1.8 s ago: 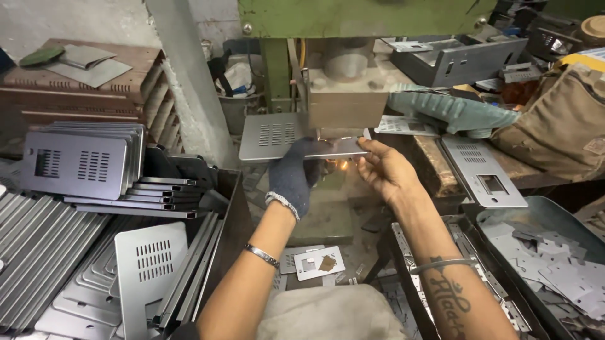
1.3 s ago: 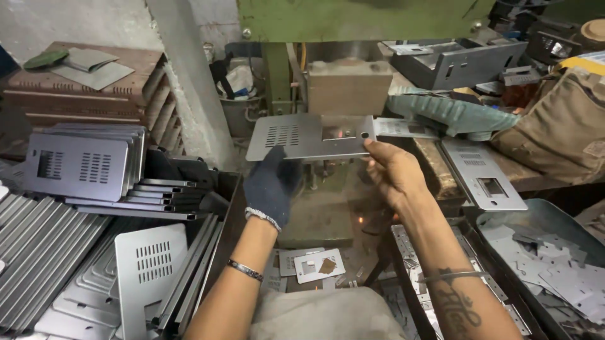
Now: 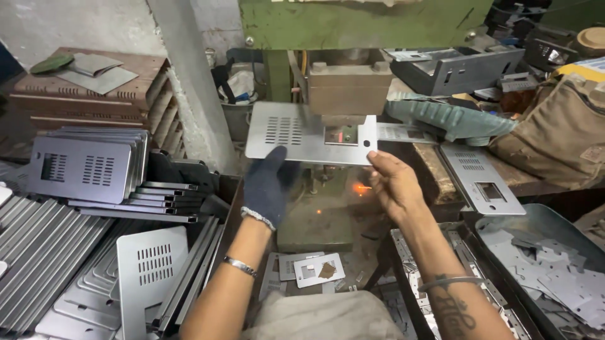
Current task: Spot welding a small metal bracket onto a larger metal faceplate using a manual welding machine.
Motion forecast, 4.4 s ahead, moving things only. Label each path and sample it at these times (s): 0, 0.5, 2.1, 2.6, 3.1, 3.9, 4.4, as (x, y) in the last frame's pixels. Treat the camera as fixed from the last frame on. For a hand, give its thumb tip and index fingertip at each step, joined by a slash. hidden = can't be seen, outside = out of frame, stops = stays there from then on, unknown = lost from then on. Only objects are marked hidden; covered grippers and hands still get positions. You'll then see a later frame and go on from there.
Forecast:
vented metal faceplate: (310, 134) (297, 140) hidden hidden (333, 334) (362, 219) (359, 226)
small square metal plate: hidden hidden hidden hidden (467, 235) (363, 245) (357, 251)
right hand: (374, 154)/(371, 152) (358, 150)/(356, 152) (548, 308)/(560, 300) (564, 287)/(564, 280) (482, 245)/(487, 226) (369, 248)/(376, 234) (379, 237)/(382, 225)

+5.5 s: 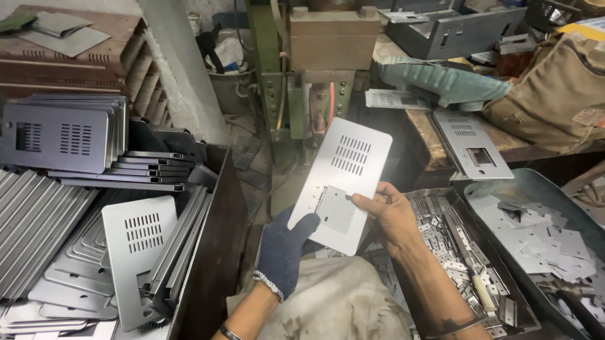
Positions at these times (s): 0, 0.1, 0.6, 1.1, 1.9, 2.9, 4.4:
vented metal faceplate: (340, 185) (341, 185) (354, 179) (334, 117) (325, 122) (325, 116) (347, 100)
small square metal plate: (336, 209) (336, 209) (348, 201) (335, 128) (330, 124) (328, 116) (336, 114)
left hand: (313, 217)/(317, 211) (312, 217)/(317, 210) (324, 206)/(324, 199) (313, 134)/(315, 132) (303, 137)/(306, 135) (298, 125)/(303, 123) (299, 133)/(303, 119)
right hand: (356, 197)/(364, 188) (356, 198)/(363, 188) (370, 191)/(378, 184) (356, 116)/(365, 114) (351, 117)/(347, 117) (348, 110)/(351, 110) (364, 116)/(365, 112)

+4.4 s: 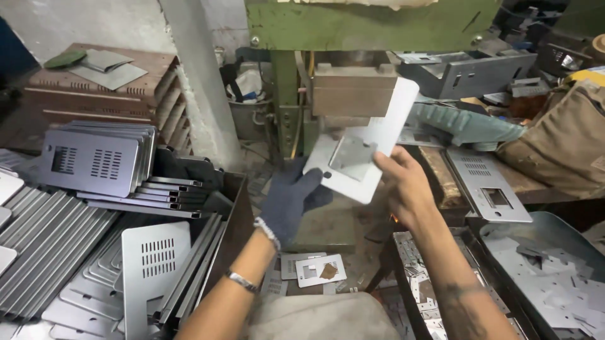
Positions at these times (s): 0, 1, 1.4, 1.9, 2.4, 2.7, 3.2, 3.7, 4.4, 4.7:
vented metal faceplate: (155, 278) (167, 279) (93, 266) (200, 219) (254, 205) (257, 205) (251, 210) (251, 212) (260, 214) (259, 213)
small metal hinge bracket: hidden hidden hidden hidden hidden hidden hidden hidden (360, 223) (309, 202)
left hand: (317, 173)/(321, 159) (161, 279)/(143, 268) (159, 259)/(169, 242) (210, 231)/(227, 209) (251, 229)/(258, 206) (258, 231)/(265, 211) (254, 235)/(260, 215) (252, 233)/(259, 216) (258, 238)/(272, 223) (261, 240)/(273, 227)
right hand: (380, 158)/(380, 154) (597, 300)/(577, 294) (480, 284)/(475, 281) (413, 288)/(418, 288) (415, 311)/(414, 295) (417, 298)/(418, 278) (423, 304)/(418, 287) (422, 300)/(413, 277) (368, 227)/(369, 208) (311, 221)/(309, 193)

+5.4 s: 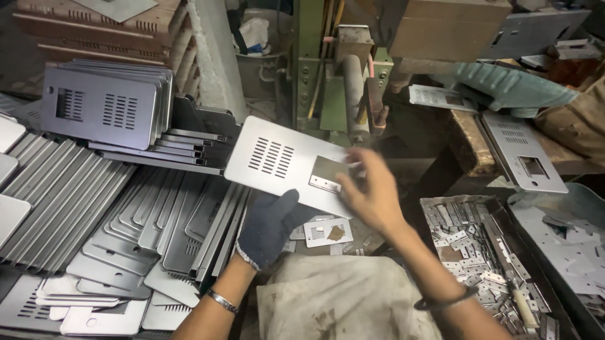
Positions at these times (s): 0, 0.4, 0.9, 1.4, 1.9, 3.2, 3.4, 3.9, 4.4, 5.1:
vented metal faceplate: (293, 166) (293, 166) (296, 165) (330, 136) (345, 93) (356, 93) (357, 94) (354, 91) (353, 92) (338, 92)
small metal hinge bracket: (325, 184) (322, 182) (325, 182) (364, 149) (377, 97) (386, 106) (388, 105) (385, 101) (385, 105) (367, 105)
left hand: (292, 194)/(304, 181) (287, 192)/(297, 173) (289, 192)/(300, 173) (337, 179)/(330, 161) (345, 99)/(347, 101) (312, 98)/(309, 98) (311, 98)/(308, 96) (319, 97)/(316, 96) (323, 99)/(320, 94) (300, 97)/(300, 95)
right hand: (331, 187)/(335, 160) (347, 200)/(343, 194) (351, 198)/(349, 192) (400, 165)/(394, 161) (410, 104)/(408, 104) (425, 111)/(421, 112) (425, 111)/(420, 112) (423, 112)/(420, 112) (421, 115)/(420, 114) (407, 110)/(399, 109)

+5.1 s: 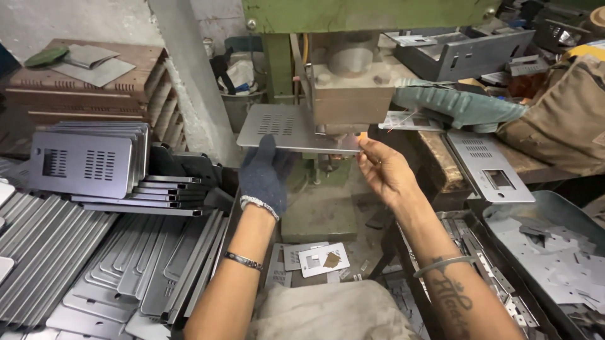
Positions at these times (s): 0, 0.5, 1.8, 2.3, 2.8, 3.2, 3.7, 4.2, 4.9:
vented metal faceplate: (302, 131) (296, 131) hidden (376, 216) (376, 217) (380, 218) stops
small metal hinge bracket: (331, 140) (321, 139) hidden (367, 237) hidden hidden hidden hidden hidden
small square metal plate: hidden hidden (557, 243) (405, 228) (370, 240) (372, 240) stops
right hand: (369, 141)/(362, 141) (462, 193)/(455, 194) (550, 251)/(563, 258) (403, 234)/(410, 223) (403, 221)/(406, 214) (398, 230)/(402, 225) (401, 236)/(405, 228) stops

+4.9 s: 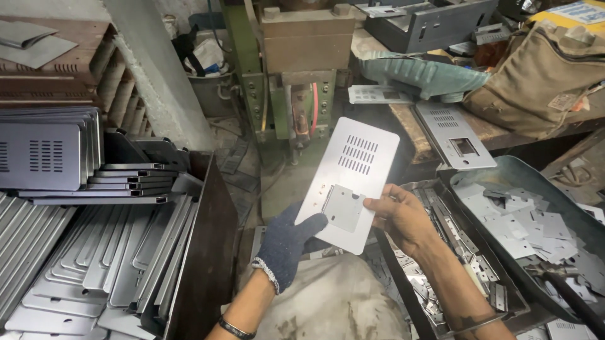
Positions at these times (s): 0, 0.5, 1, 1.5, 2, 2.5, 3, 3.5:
vented metal faceplate: (348, 184) (348, 185) (357, 169) (321, 118) (312, 120) (309, 122) (309, 117) (307, 117)
small square metal plate: (343, 208) (344, 208) (352, 190) (322, 132) (314, 123) (313, 122) stops
left hand: (321, 218)/(323, 206) (319, 217)/(323, 205) (328, 198)/(330, 188) (299, 141)/(304, 138) (292, 130)/(292, 125) (285, 136)/(288, 130) (285, 129)/(288, 127) (283, 129)/(287, 124)
right hand: (368, 201)/(370, 192) (369, 202)/(372, 192) (378, 184)/(380, 175) (348, 120)/(346, 114) (336, 111)/(332, 106) (333, 111)/(332, 113) (332, 106)/(332, 101) (329, 106)/(335, 112)

